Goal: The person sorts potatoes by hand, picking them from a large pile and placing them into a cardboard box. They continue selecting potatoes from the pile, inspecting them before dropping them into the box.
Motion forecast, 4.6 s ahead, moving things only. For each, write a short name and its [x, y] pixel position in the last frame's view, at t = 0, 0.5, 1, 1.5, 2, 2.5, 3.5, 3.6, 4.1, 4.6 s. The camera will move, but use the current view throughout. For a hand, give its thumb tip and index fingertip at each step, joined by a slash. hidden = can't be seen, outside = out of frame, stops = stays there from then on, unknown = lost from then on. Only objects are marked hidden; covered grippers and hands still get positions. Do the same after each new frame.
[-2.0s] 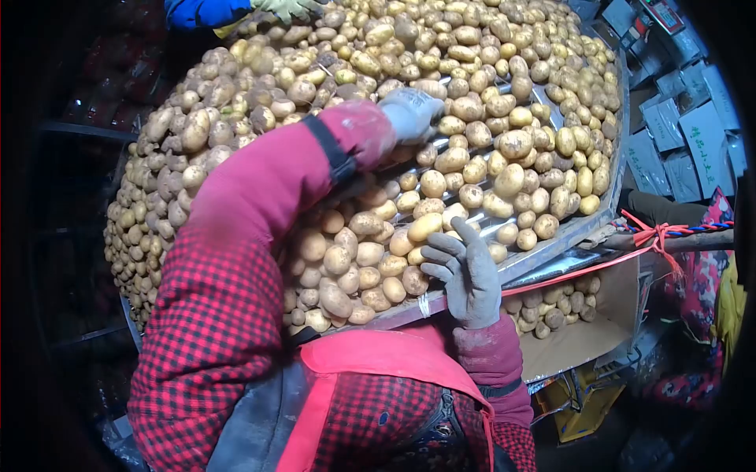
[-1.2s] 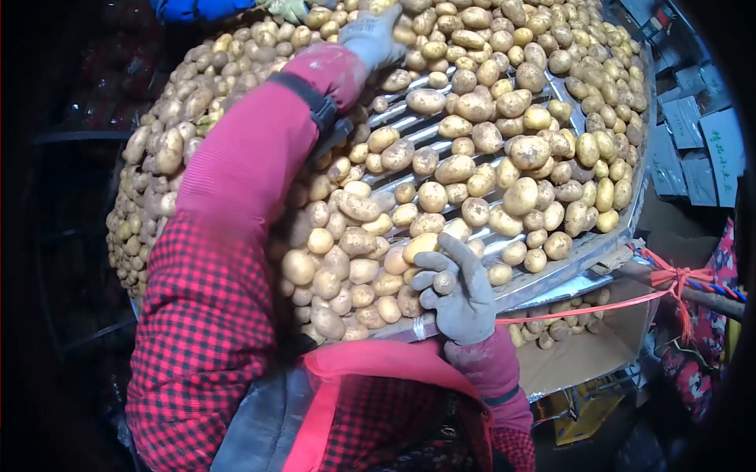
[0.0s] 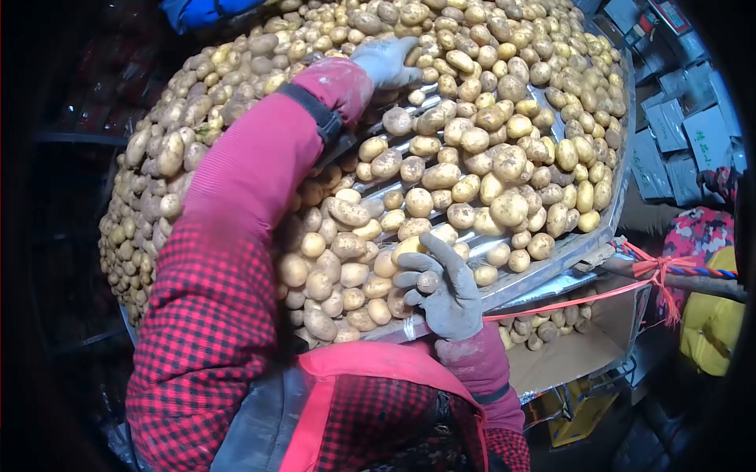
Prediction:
left hand: [420, 70]/[415, 39] [421, 61]/[427, 33] [418, 101]/[445, 88] [446, 211]/[468, 176] [387, 95]/[386, 66] [444, 94]/[436, 73] [465, 97]/[467, 69] [485, 86]/[484, 58] [398, 134]/[394, 119] [389, 217]/[403, 190]
right hand: [432, 277]/[427, 237] [426, 282]/[426, 238] [430, 274]/[426, 236] [466, 258]/[438, 231] [447, 273]/[434, 236] [456, 266]/[434, 236] [440, 274]/[429, 239] [438, 274]/[432, 236] [453, 260]/[441, 228] [494, 258]/[452, 227]

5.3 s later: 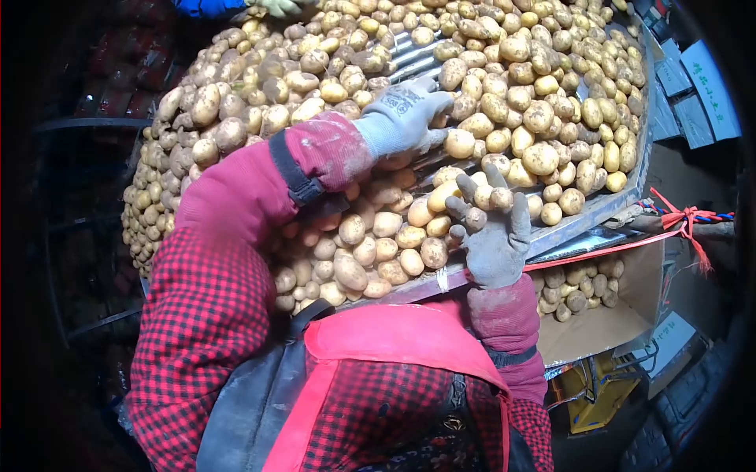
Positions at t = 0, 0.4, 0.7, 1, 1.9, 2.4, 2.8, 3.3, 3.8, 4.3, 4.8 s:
small round brown potato: [475, 218] [478, 219] [479, 219] [477, 220] [477, 216] [475, 229] [509, 220] [546, 209] [582, 197] [557, 321] [553, 385]
small pale yellow potato: [484, 197] [487, 197] [488, 197] [488, 198] [487, 195] [486, 207] [546, 245] [591, 186] [605, 186] [579, 318] [567, 385]
small round tan potato: [501, 198] [507, 192] [511, 188] [511, 188] [509, 186] [510, 196] [570, 244] hidden hidden hidden [577, 392]
speckled yellow potato: hidden [505, 214] [501, 217] [501, 217] [499, 215] [499, 226] [546, 264] hidden hidden hidden hidden
oval yellow potato: hidden [492, 239] [493, 243] [491, 243] [491, 240] [490, 253] [523, 290] [578, 227] [504, 178] [552, 263] [546, 305]
left hand: [445, 133]/[451, 108] [484, 193]/[514, 148] [372, 56]/[362, 30] [420, 104]/[416, 78] [401, 72]/[402, 56] [455, 104]/[465, 86] [515, 276]/[557, 252] [530, 236]/[585, 210] [520, 177]/[533, 165] [555, 286]/[573, 243] [544, 320]/[562, 295]
right hand: [524, 198]/[488, 169] [507, 209]/[504, 178] [530, 194]/[491, 171] [530, 193]/[489, 171] [489, 212]/[501, 171] [502, 223]/[500, 176] [526, 272]/[575, 244] [621, 195]/[603, 165] [637, 199]/[620, 160] [606, 327]/[603, 281] [582, 387]/[586, 364]

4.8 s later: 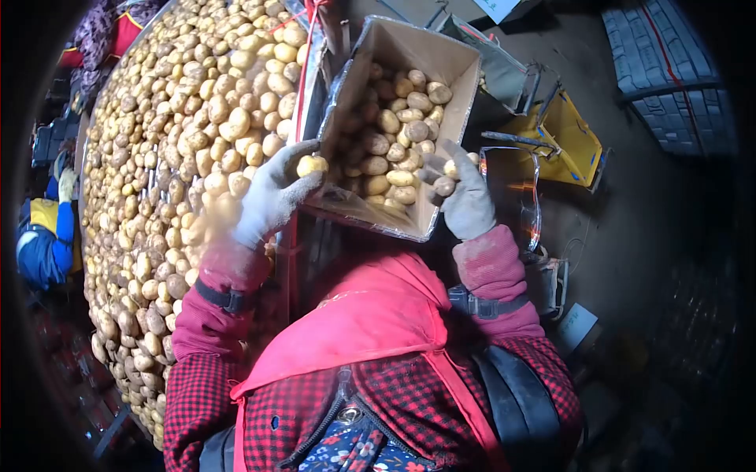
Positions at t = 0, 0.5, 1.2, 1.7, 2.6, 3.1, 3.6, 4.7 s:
oval yellow potato: [312, 168] [322, 172] [406, 151] [430, 146] [371, 163] [366, 167] [488, 170] hidden
left hand: [320, 175]/[320, 147] [326, 181]/[319, 149] [352, 177]/[345, 143] [354, 187]/[352, 164] [370, 183]/[374, 145] [363, 182]/[372, 149] [366, 195]/[375, 166] [239, 216]/[222, 173]
right hand: [460, 151]/[442, 140] [525, 104]/[522, 90] [397, 160]/[399, 133] [457, 143]/[418, 132] [404, 147]/[370, 152] [382, 158]/[363, 156] [508, 162]/[479, 160] [375, 135]/[364, 109]

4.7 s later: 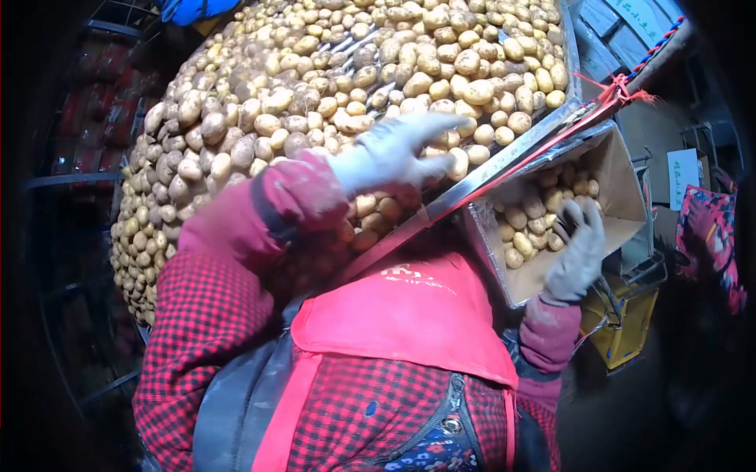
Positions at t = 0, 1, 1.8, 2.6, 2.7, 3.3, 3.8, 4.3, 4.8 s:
left hand: [448, 171]/[468, 127] [437, 108]/[461, 71] [364, 139]/[391, 92] [413, 72]/[406, 44] [395, 51]/[381, 35] [425, 141]/[412, 104] [300, 104]/[293, 67] [366, 127]/[364, 102] [302, 30]/[303, 21]
right hand: [587, 230]/[588, 202] [478, 167]/[478, 147] stops

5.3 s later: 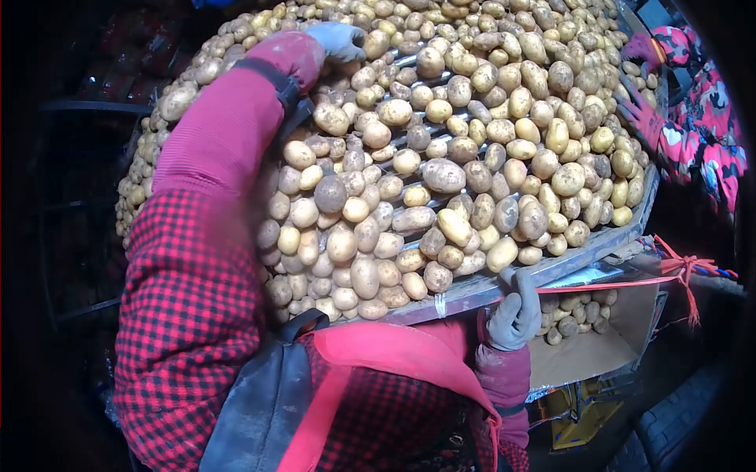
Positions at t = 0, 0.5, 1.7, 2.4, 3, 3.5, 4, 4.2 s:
small golden potato: hidden hidden [468, 294] [549, 360] [549, 401] [537, 425] hidden hidden
left hand: [365, 56]/[363, 44] [372, 88]/[380, 82] [330, 169]/[375, 135] [391, 144]/[420, 95] [391, 140]/[422, 93] [389, 138]/[416, 91] [395, 143]/[418, 97] [395, 146]/[417, 101]
right hand: [512, 294]/[522, 272] [513, 297]/[524, 274] [500, 284]/[484, 245] [583, 364]/[580, 326] [560, 408]/[573, 388] [553, 431]/[555, 415] [483, 448]/[487, 448] [499, 453]/[501, 448]

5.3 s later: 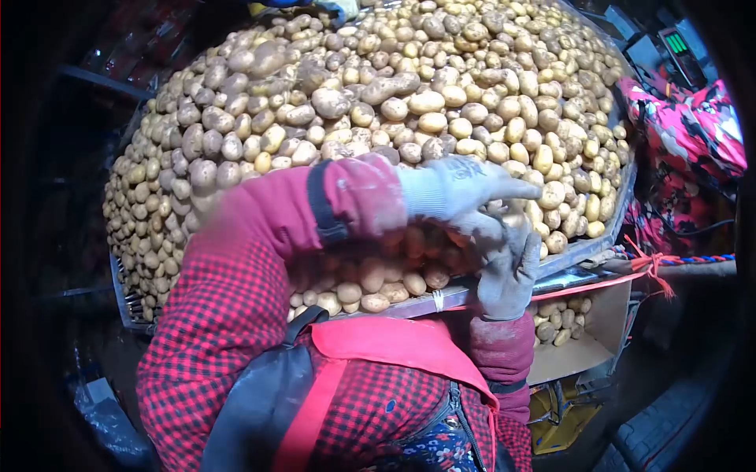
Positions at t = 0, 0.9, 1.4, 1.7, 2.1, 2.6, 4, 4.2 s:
large oblong potato: hidden [479, 274] [495, 270] [501, 270] [501, 271] [496, 273] [502, 333] [502, 328]
large oval dirt-spotted potato: hidden [476, 241] [504, 237] [519, 238] [515, 238] [509, 241] [531, 302] [530, 298]
large rounded dusty potato: hidden hidden hidden hidden [481, 247] [475, 250] [493, 306] [492, 302]
left hand: [496, 212]/[527, 178] [451, 112]/[459, 90] [443, 122]/[452, 87] [483, 232]/[514, 196] [462, 83]/[462, 73] [438, 93]/[458, 82] [446, 216]/[456, 189] [445, 218]/[459, 185]
right hand: [535, 242]/[519, 209] [507, 236]/[482, 208] [531, 236]/[497, 209] [541, 240]/[517, 203] [547, 225]/[502, 203] [540, 231]/[492, 204] [555, 299]/[526, 257] [558, 300]/[527, 253]

